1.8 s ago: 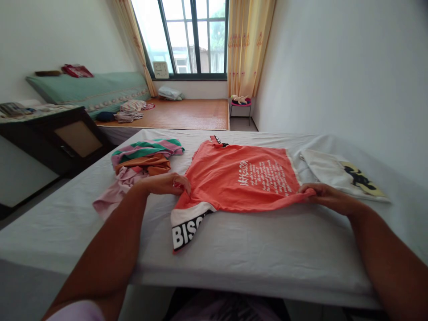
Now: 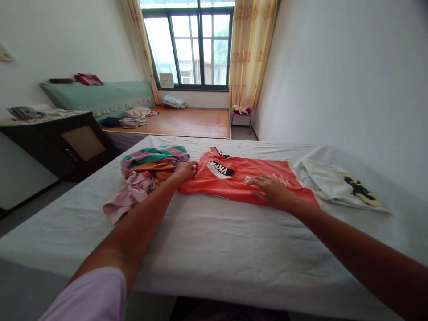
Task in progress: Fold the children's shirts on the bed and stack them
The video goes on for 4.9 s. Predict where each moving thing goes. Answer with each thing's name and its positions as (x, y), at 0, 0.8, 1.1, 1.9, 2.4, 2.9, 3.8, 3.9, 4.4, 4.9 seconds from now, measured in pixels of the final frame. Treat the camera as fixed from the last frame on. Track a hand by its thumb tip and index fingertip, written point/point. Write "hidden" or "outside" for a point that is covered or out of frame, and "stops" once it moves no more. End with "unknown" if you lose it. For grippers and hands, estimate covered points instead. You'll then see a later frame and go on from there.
coral printed T-shirt: (245, 178) (250, 181) (250, 179) (252, 179) (253, 180) (253, 179) (250, 183) stops
left hand: (197, 172)/(198, 168) (196, 173)/(203, 167) (210, 173)/(213, 168) (204, 167)/(210, 158) (207, 175)/(215, 173) (195, 166)/(205, 165) (215, 179)/(216, 172) (215, 179)/(216, 172) (215, 180)/(216, 172) (208, 176)/(209, 169)
right hand: (253, 192)/(247, 188) (234, 170)/(232, 164) (231, 169)/(228, 168) (237, 170)/(229, 168) (236, 173)/(229, 170) (234, 175)/(227, 176) (235, 175)/(234, 169) (250, 171)/(250, 165) (266, 166)/(269, 161) (266, 168)/(266, 163)

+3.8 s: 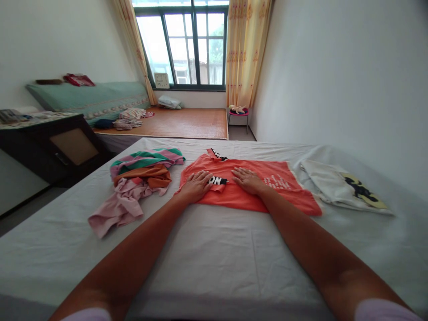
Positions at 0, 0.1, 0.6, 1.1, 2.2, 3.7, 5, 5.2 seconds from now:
coral printed T-shirt: (249, 187) (246, 187) (247, 185) (247, 186) (240, 185) (235, 183) (243, 187) (245, 189)
left hand: (212, 184)/(213, 176) (212, 185)/(213, 176) (212, 185)/(213, 177) (205, 181)/(205, 173) (212, 185)/(215, 178) (211, 184)/(214, 178) (193, 166)/(196, 160) (192, 185)/(199, 183)
right hand: (233, 179)/(231, 172) (248, 174)/(248, 167) (265, 168)/(267, 163) (264, 170)/(264, 165) (245, 174)/(243, 171) unknown

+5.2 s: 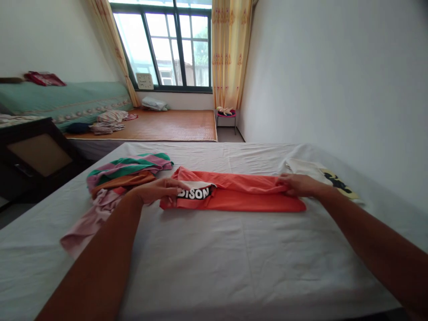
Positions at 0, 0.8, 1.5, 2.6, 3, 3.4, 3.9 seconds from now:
left hand: (181, 192)/(188, 188) (181, 187)/(188, 188) (184, 191)/(192, 190) (186, 189)/(187, 180) (176, 176)/(178, 170) (177, 179)/(182, 177) (203, 190)/(202, 179)
right hand: (285, 188)/(277, 184) (202, 210)/(197, 203) (213, 203)/(208, 183) (212, 184)/(215, 181) (216, 184)/(214, 183) (214, 188)/(212, 186) (245, 183)/(243, 178)

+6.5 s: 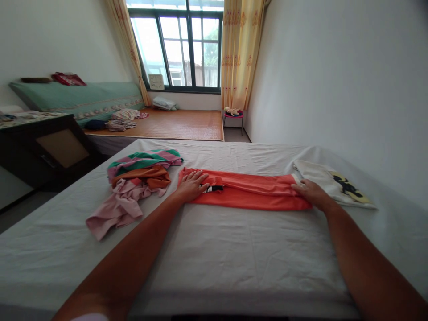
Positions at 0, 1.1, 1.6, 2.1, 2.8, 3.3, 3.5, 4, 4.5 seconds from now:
coral printed T-shirt: (245, 191) (225, 189) (221, 188) (220, 189) (241, 190) (229, 190) (223, 189) stops
right hand: (291, 186)/(294, 187) (261, 182)/(263, 181) (216, 199)/(223, 175) (233, 189)/(225, 175) (290, 188)/(291, 186) (257, 181)/(254, 177) (238, 184)/(237, 182) (234, 180)/(237, 184) (252, 195)/(254, 188)

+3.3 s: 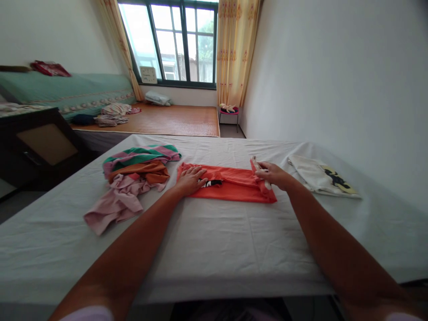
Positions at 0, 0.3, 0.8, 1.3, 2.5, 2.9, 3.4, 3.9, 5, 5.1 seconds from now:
coral printed T-shirt: (229, 184) (223, 183) (221, 184) (223, 184) (195, 180) (199, 181) (201, 181) (204, 179) (231, 178) (244, 168)
left hand: (207, 180)/(206, 171) (207, 180)/(206, 171) (207, 180)/(207, 171) (206, 180)/(206, 171) (181, 170)/(184, 158) (198, 174)/(202, 171) (195, 172)/(198, 168) (197, 170)/(200, 171) (208, 173)/(209, 172) (208, 173)/(208, 173)
right hand: (255, 174)/(253, 170) (237, 178)/(236, 176) (233, 173)/(236, 178) (250, 188)/(252, 182) (214, 165)/(211, 165) (198, 190)/(197, 176) (211, 178)/(215, 167) (209, 174)/(208, 173) (240, 172)/(242, 167) (255, 164)/(256, 157)

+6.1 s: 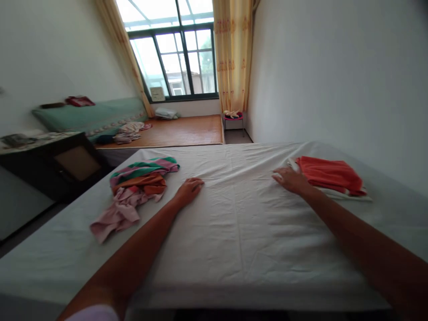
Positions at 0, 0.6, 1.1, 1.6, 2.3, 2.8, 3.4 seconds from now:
green and pink striped shirt: (145, 168) (145, 168) (152, 167) (151, 164) (207, 178) (224, 177) (223, 176)
left hand: (201, 186)/(205, 183) (157, 188)/(161, 181) (145, 169)/(141, 176) (130, 163)/(129, 165) (217, 180)/(221, 176) (202, 184)/(202, 173) (194, 167)/(195, 169)

